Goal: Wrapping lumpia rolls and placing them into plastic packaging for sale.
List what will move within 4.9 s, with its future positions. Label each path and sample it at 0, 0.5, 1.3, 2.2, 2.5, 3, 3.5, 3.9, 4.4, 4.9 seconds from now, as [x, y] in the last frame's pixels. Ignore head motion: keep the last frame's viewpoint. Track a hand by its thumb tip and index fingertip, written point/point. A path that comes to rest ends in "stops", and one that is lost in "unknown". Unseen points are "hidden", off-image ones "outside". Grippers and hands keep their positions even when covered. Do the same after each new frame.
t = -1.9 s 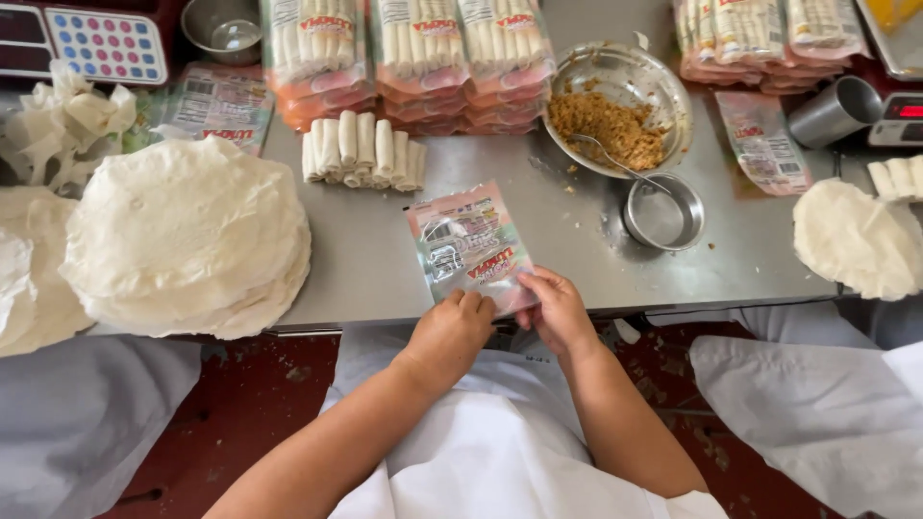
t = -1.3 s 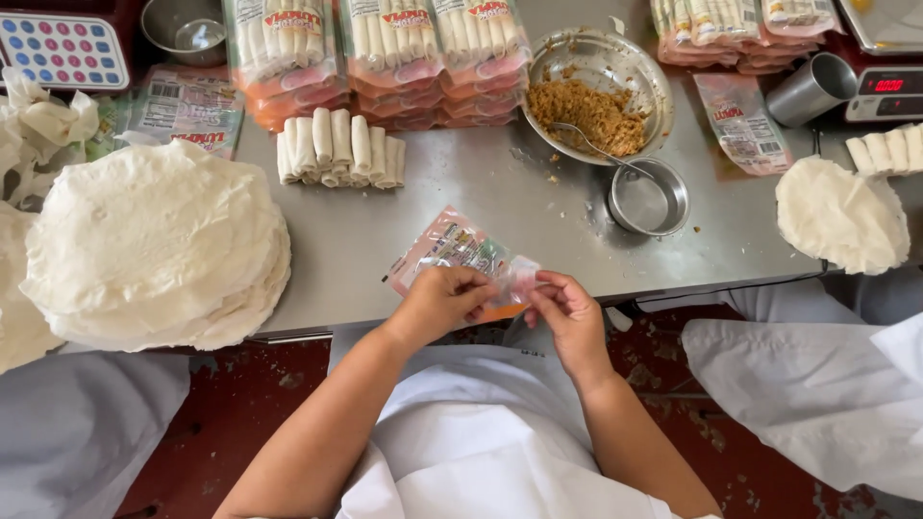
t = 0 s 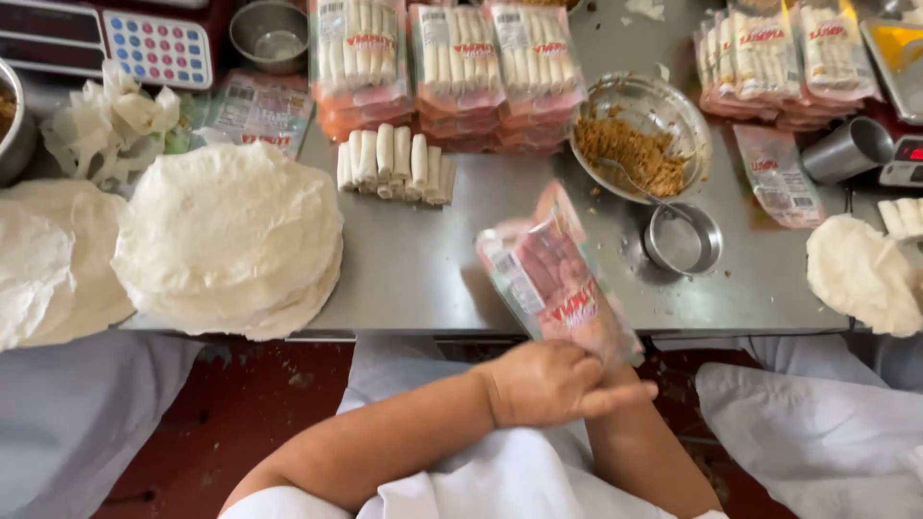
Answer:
printed plastic lumpia bag: [557, 281] [586, 262] [491, 207] [485, 214] stops
bunch of lumpia rolls: hidden hidden hidden [429, 184] [447, 192] [404, 235] [400, 241] [442, 226] [433, 228] [397, 244]
left hand: [593, 377]/[633, 380] [560, 290]/[557, 265] [455, 164]/[450, 159] [425, 181]/[383, 142] [443, 196]/[404, 152] [391, 210]/[397, 208] [391, 214]/[391, 207] [427, 207]/[430, 199] [422, 207]/[425, 198] [415, 213]/[412, 208]
right hand: [565, 274]/[528, 231] [602, 251]/[546, 228] [543, 230]/[533, 211] [463, 168]/[463, 141] [455, 191]/[460, 160] [433, 198]/[414, 172] [459, 178]/[452, 157] [459, 220]/[461, 189] [427, 247]/[443, 191] [423, 181]/[401, 159]

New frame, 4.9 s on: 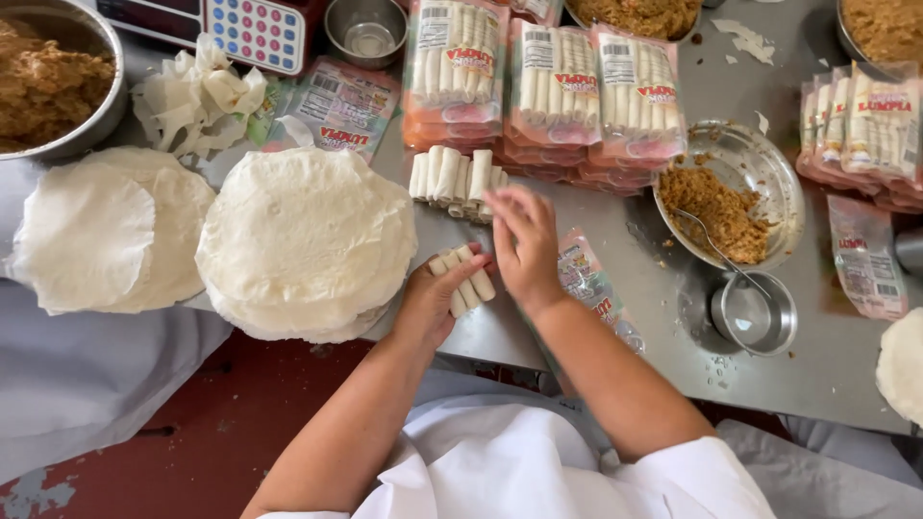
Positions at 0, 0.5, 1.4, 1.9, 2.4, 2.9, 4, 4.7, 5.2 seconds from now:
printed plastic lumpia bag: [580, 300] [580, 300] [580, 300] [580, 300] [580, 300] [580, 300] [592, 306] [608, 320] [620, 306]
bunch of lumpia rolls: [461, 280] [460, 269] [457, 275] [492, 281] [525, 286] [605, 308] [609, 378] [636, 373] [630, 366]
left hand: [487, 254]/[481, 244] [486, 246]/[481, 228] [479, 251]/[471, 247] [517, 258]/[503, 254] [530, 256]/[527, 242] [585, 270]/[592, 263] [585, 348]/[581, 353] [619, 356]/[644, 333] [620, 350]/[641, 332]
right hand: [498, 219]/[481, 195] [511, 206]/[511, 175] [505, 203]/[492, 188] [530, 269]/[536, 238] [567, 289]/[571, 249] [598, 328]/[643, 288] [600, 409]/[639, 360] [606, 403]/[659, 361] [593, 391]/[639, 343]

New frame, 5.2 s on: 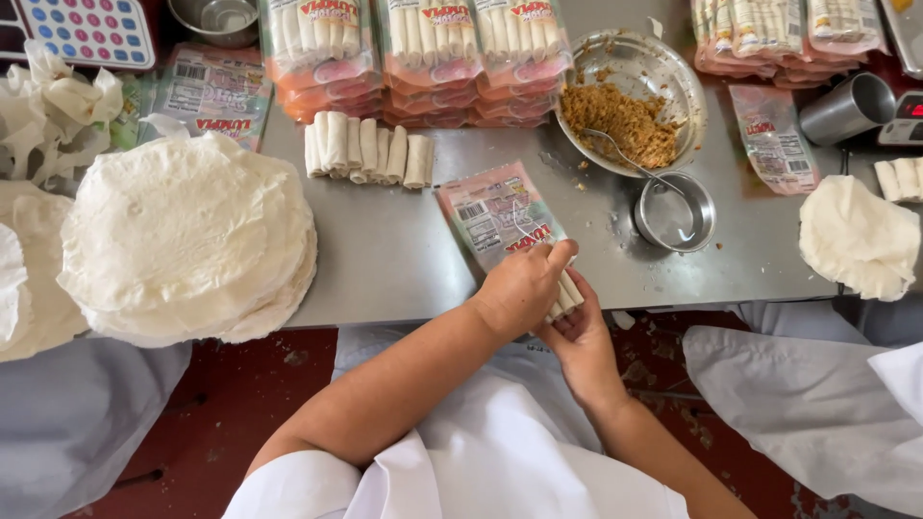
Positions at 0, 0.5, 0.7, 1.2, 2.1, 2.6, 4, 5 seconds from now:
printed plastic lumpia bag: [503, 226] [510, 193] [505, 200] [499, 187] [498, 194] [547, 165] [583, 131] [630, 113]
bunch of lumpia rolls: [562, 293] [570, 262] [549, 244] [556, 235] [535, 227] [565, 202] [580, 204] [641, 110]
left hand: [549, 280]/[563, 257] [558, 253]/[578, 223] [559, 273]/[584, 247] [553, 256]/[571, 228] [569, 261]/[579, 247] [583, 251]/[593, 235] [563, 125]/[572, 124] [608, 240]/[665, 233]
right hand: [532, 325]/[568, 269] [542, 300]/[583, 250] [543, 298]/[569, 242] [540, 278]/[574, 227] [557, 271]/[558, 248] [562, 238]/[585, 205] [558, 239]/[647, 176] [620, 152]/[685, 92]

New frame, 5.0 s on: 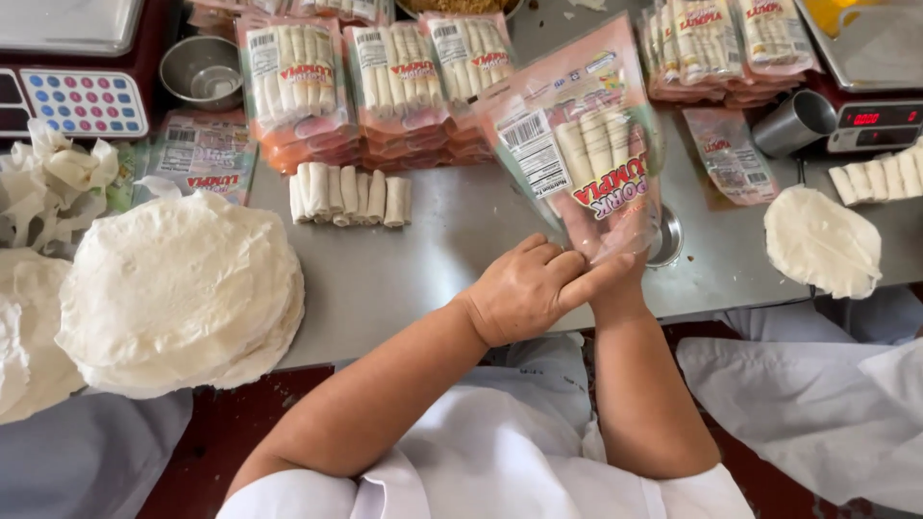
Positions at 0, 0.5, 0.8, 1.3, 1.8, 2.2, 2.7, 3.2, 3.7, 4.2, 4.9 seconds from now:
printed plastic lumpia bag: [577, 156] [539, 220] [533, 259] [453, 289] [390, 304] [390, 318] [387, 315] [392, 260] [440, 273] [450, 270] [489, 290]
bunch of lumpia rolls: [594, 148] [548, 190] [537, 216] [439, 262] [371, 284] [366, 292] [362, 291] [360, 247] [421, 267] [434, 255] [479, 270]
single lumpia roll: hidden hidden hidden hidden hidden hidden [346, 184] [506, 291] [473, 254] hidden hidden
left hand: [574, 268]/[621, 259] [554, 329]/[583, 330] [523, 335]/[499, 243] [445, 261]/[446, 245] [367, 284]/[372, 269] [372, 303]/[370, 289] [370, 301]/[368, 287] [350, 249]/[353, 236] [395, 280]/[406, 241] [416, 255]/[428, 238] [476, 268]/[485, 268]
right hand: [581, 186]/[629, 132] [509, 213]/[550, 159] [503, 242]/[531, 202] [446, 298]/[469, 231] [486, 364]/[462, 328] [398, 216]/[382, 198] [354, 191]/[345, 176] [528, 292]/[526, 275] [518, 287]/[516, 269] [499, 330]/[501, 276] [497, 355]/[490, 325]

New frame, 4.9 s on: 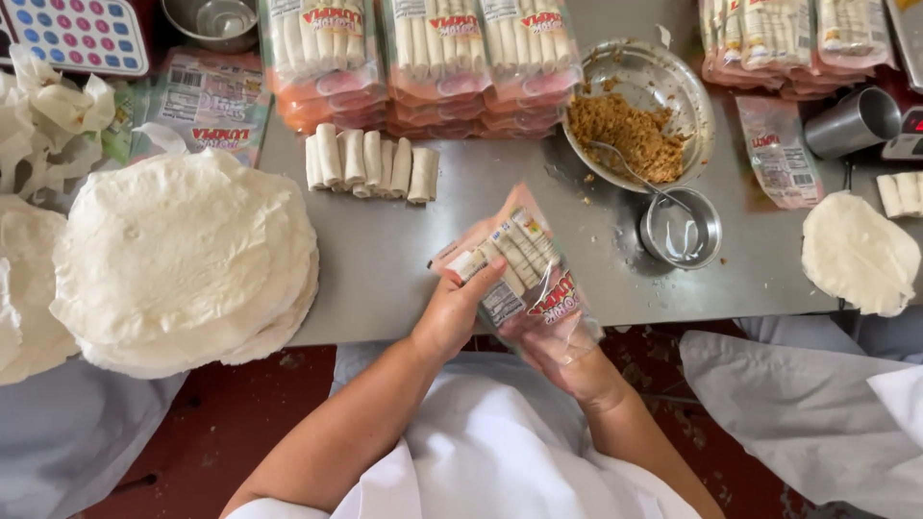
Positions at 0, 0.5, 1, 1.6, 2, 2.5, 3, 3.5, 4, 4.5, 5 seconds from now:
printed plastic lumpia bag: [519, 277] [537, 293] [532, 292] [513, 272] [504, 263] outside [435, 4] [443, 15] stops
printed plastic lumpia bag: [206, 108] [206, 108] [206, 108] [206, 108] [206, 108] [206, 108] [222, 102] [215, 104] [397, 215] [486, 244] [487, 273]
bunch of lumpia rolls: [512, 255] [527, 269] [522, 264] [506, 246] [501, 247] outside outside outside stops
left hand: [510, 254]/[515, 252] [507, 266]/[517, 244] [506, 261]/[513, 238] [544, 360]/[560, 292] [515, 331]/[516, 317] [191, 177]/[179, 157] [224, 157]/[222, 132] [202, 137]/[183, 139] [440, 263]/[409, 253] [502, 315]/[492, 310] [513, 303]/[510, 303]
right hand: [516, 340]/[512, 310] [519, 338]/[526, 303] [513, 344]/[529, 309] [556, 368]/[556, 353] [550, 314]/[534, 293] outside [461, 102]/[457, 37] [485, 236]/[472, 212] [448, 311]/[436, 281] [516, 284]/[522, 304] [530, 327]/[555, 313]

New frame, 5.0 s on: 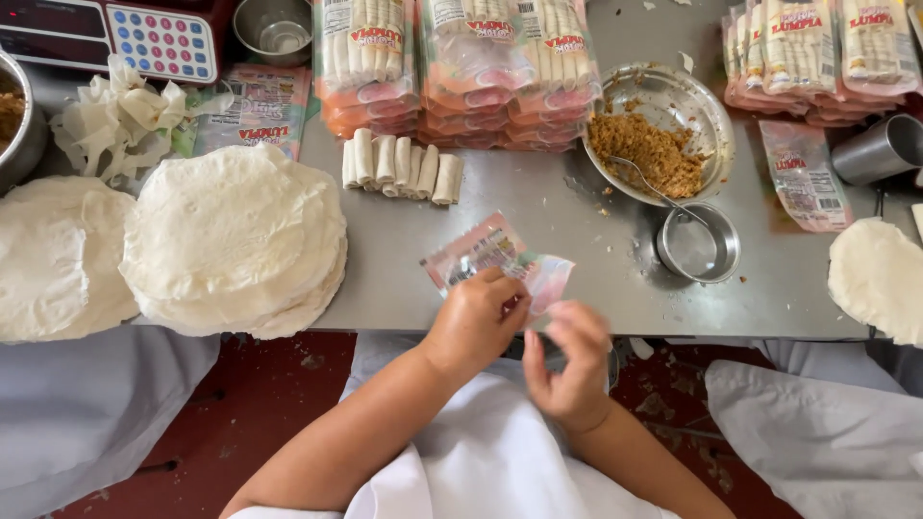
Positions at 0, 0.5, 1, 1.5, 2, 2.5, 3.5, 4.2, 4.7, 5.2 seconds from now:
printed plastic lumpia bag: [498, 271] [470, 307] [536, 282] [551, 287] [555, 282] [537, 265] [499, 238] stops
bunch of lumpia rolls: hidden hidden hidden hidden hidden hidden [457, 171] [432, 209] [406, 246] [422, 229]
left hand: [522, 302]/[519, 302] [529, 339]/[522, 340] [588, 386]/[605, 385] [600, 390]/[624, 402] [575, 346]/[590, 317] [484, 237]/[488, 223] [404, 167]/[389, 147] [426, 202]/[415, 172] [391, 221]/[399, 215] [403, 212]/[410, 205]
right hand: [535, 321]/[558, 306] [534, 338]/[516, 308] [569, 291]/[549, 264] [579, 264]/[535, 242] [579, 262]/[529, 248] [628, 338]/[595, 314] [463, 181]/[463, 163] [427, 228]/[434, 184] [466, 193]/[445, 175] [428, 228]/[428, 198]

